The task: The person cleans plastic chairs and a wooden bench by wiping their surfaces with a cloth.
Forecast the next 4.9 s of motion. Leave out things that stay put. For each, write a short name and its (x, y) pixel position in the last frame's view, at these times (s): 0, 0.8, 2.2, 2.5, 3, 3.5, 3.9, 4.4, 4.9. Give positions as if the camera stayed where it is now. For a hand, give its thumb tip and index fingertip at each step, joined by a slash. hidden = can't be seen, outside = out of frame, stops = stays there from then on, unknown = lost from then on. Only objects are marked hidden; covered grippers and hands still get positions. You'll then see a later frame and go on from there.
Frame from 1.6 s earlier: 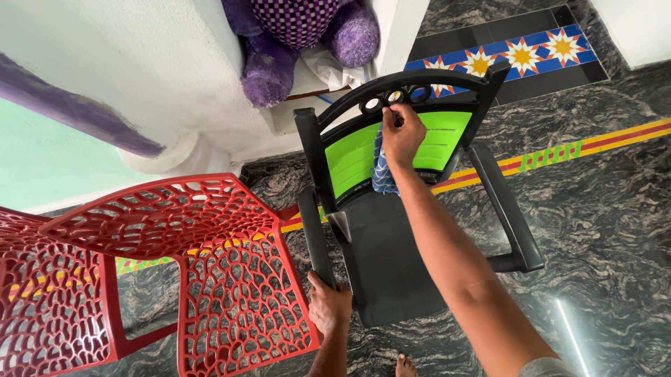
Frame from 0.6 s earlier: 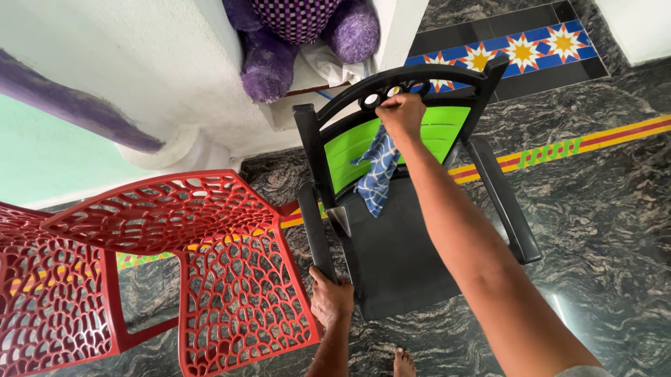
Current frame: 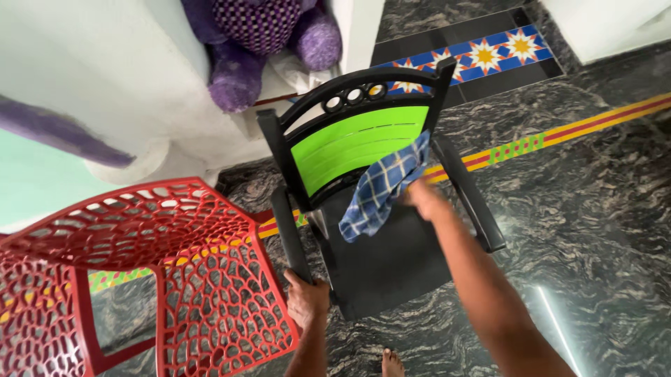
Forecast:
blue checked cloth: (384, 186) (416, 95) (467, 199) (466, 197) (466, 209) (477, 215) (470, 202) (414, 281) (309, 353)
black and green plastic armchair: (367, 199) (366, 195) (367, 221) (367, 221) (367, 221) (359, 204) (355, 188) (364, 172) (364, 172)
red lattice plastic chair: (197, 254) (197, 254) (197, 254) (197, 254) (197, 254) (197, 254) (197, 254) (197, 254) (211, 266)
left hand: (317, 280)/(290, 274) (318, 281)/(288, 274) (459, 323)/(453, 306) (464, 330)/(458, 317) (482, 360)/(475, 352) (320, 297)/(284, 285) (310, 277)/(275, 263) (283, 328)/(248, 310) outside
right hand: (401, 178)/(389, 174) (419, 93)/(433, 87) (465, 219)/(478, 197) (465, 218)/(477, 197) (464, 225)/(474, 205) (466, 229)/(490, 206) (460, 218)/(486, 196) (412, 273)/(419, 267) (287, 354)/(309, 313)

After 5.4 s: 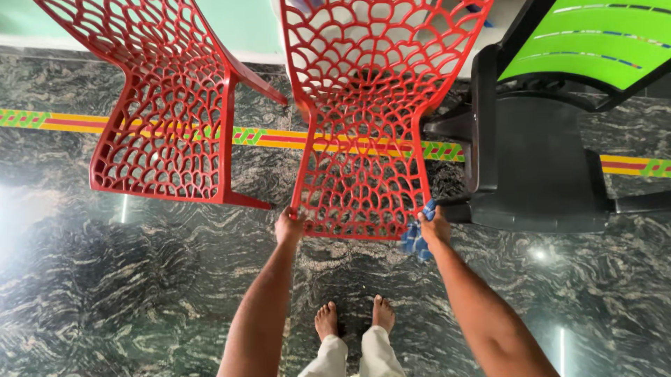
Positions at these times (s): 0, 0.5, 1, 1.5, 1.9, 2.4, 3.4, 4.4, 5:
blue checked cloth: (417, 237) (426, 239) (338, 207) (255, 194) (263, 201) (263, 205) (429, 345) outside outside
red lattice plastic chair: (365, 117) (373, 100) stops
red lattice plastic chair: (173, 82) (173, 82) (173, 82) (198, 72) (201, 79) (206, 84) (206, 79) (206, 79) hidden
left hand: (308, 211)/(295, 206) (307, 225)/(295, 213) (182, 208)/(159, 190) (136, 163)/(114, 158) (157, 182)/(136, 171) (165, 182)/(135, 167) (158, 249)/(154, 255) outside outside
right hand: (417, 211)/(433, 205) (421, 214)/(435, 202) (319, 194)/(335, 189) (239, 172)/(266, 165) (251, 176)/(260, 180) (254, 179)/(268, 180) (445, 316)/(450, 336) outside outside

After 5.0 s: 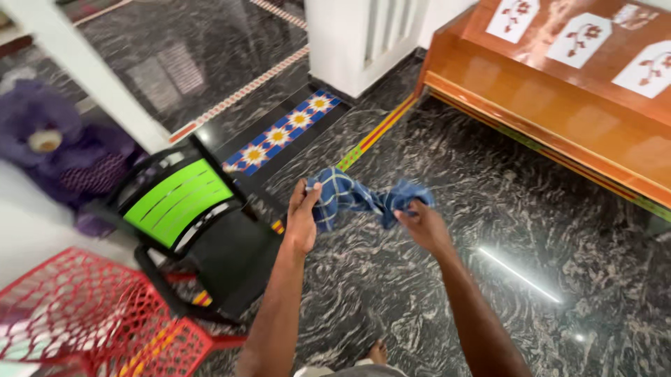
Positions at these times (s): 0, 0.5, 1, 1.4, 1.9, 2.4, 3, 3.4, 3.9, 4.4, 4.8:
blue checked cloth: (362, 198) (397, 140) (452, 67) (505, 70) (506, 37) outside (474, 23) (410, 53) (425, 56) (432, 46) (434, 45)
left hand: (316, 187)/(314, 178) (413, 115)/(424, 109) (441, 21)/(450, 24) (458, 64)/(484, 68) (486, 30)/(493, 35) outside/(495, 1) (457, 48)/(454, 49) (410, 79)/(408, 82) (411, 69)/(404, 61) (409, 67)/(398, 63) (407, 55)/(399, 55)
right hand: (398, 215)/(408, 211) (427, 124)/(430, 90) (470, 94)/(460, 97) (517, 46)/(508, 50) (518, 22)/(514, 30) outside (482, 17)/(471, 18) (409, 48)/(404, 54) (409, 67)/(419, 58) (415, 53)/(423, 46) (420, 42)/(428, 36)

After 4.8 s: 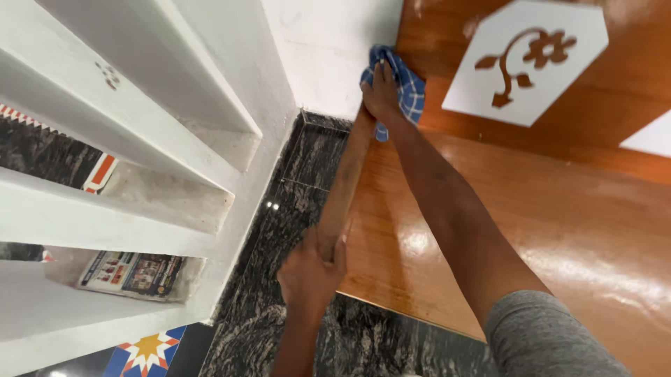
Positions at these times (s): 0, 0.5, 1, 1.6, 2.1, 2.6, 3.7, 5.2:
blue checked cloth: (398, 88) (357, 142) (335, 169) (381, 91) (348, 180) (370, 106) (329, 222) (322, 212)
left hand: (339, 244)/(318, 231) (305, 151)/(283, 147) (298, 186)/(279, 176) (311, 197)/(280, 178) (303, 207)/(269, 190) (309, 212)/(273, 195) (321, 192)/(290, 177) (299, 237)/(279, 220)
right hand: (364, 85)/(380, 61) (357, 141)/(357, 135) (331, 159)/(332, 145) (360, 80)/(355, 87) (322, 168)/(326, 157) (368, 83)/(356, 84) (322, 208)/(323, 185) (316, 211)/(319, 191)

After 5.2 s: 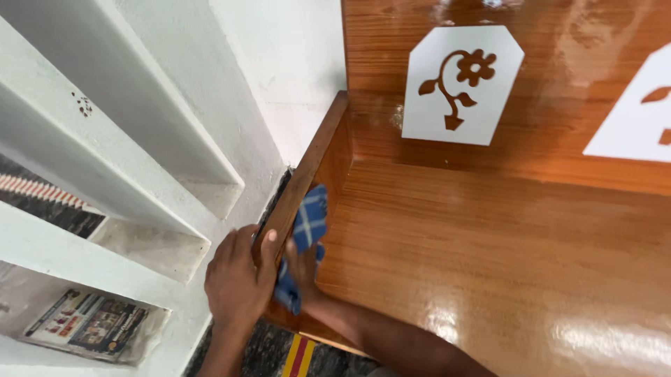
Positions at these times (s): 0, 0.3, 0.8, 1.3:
blue checked cloth: (304, 239) (307, 232) (330, 153) (374, 58)
left hand: (269, 236)/(253, 227) (290, 256)/(273, 238) (309, 142)/(330, 129) (392, 31)/(375, 6)
right hand: (297, 236)/(301, 222) (323, 220)/(303, 220) (401, 143)/(392, 144) (459, 190)/(460, 182)

